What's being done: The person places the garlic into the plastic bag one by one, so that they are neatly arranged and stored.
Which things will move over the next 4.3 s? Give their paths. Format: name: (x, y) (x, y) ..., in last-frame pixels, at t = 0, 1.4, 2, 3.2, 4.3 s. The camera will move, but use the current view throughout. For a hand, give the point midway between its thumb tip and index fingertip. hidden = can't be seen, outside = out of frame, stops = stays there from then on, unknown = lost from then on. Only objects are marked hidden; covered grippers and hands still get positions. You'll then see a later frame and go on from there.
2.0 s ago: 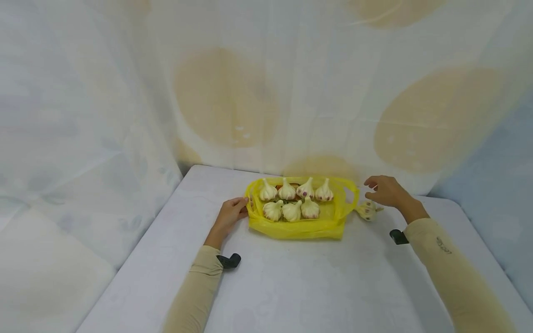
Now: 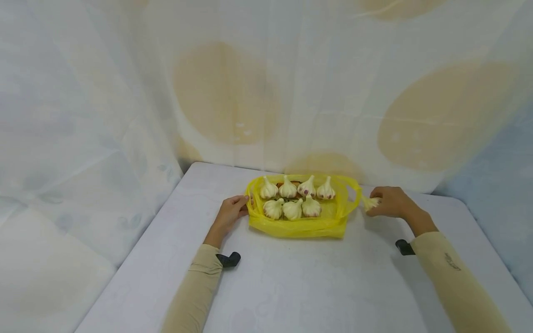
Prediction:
white garlic bulb: (373, 204) (355, 188) (335, 197) (331, 208) (330, 208)
right hand: (369, 207) (351, 190) (332, 198) (329, 207) (327, 208)

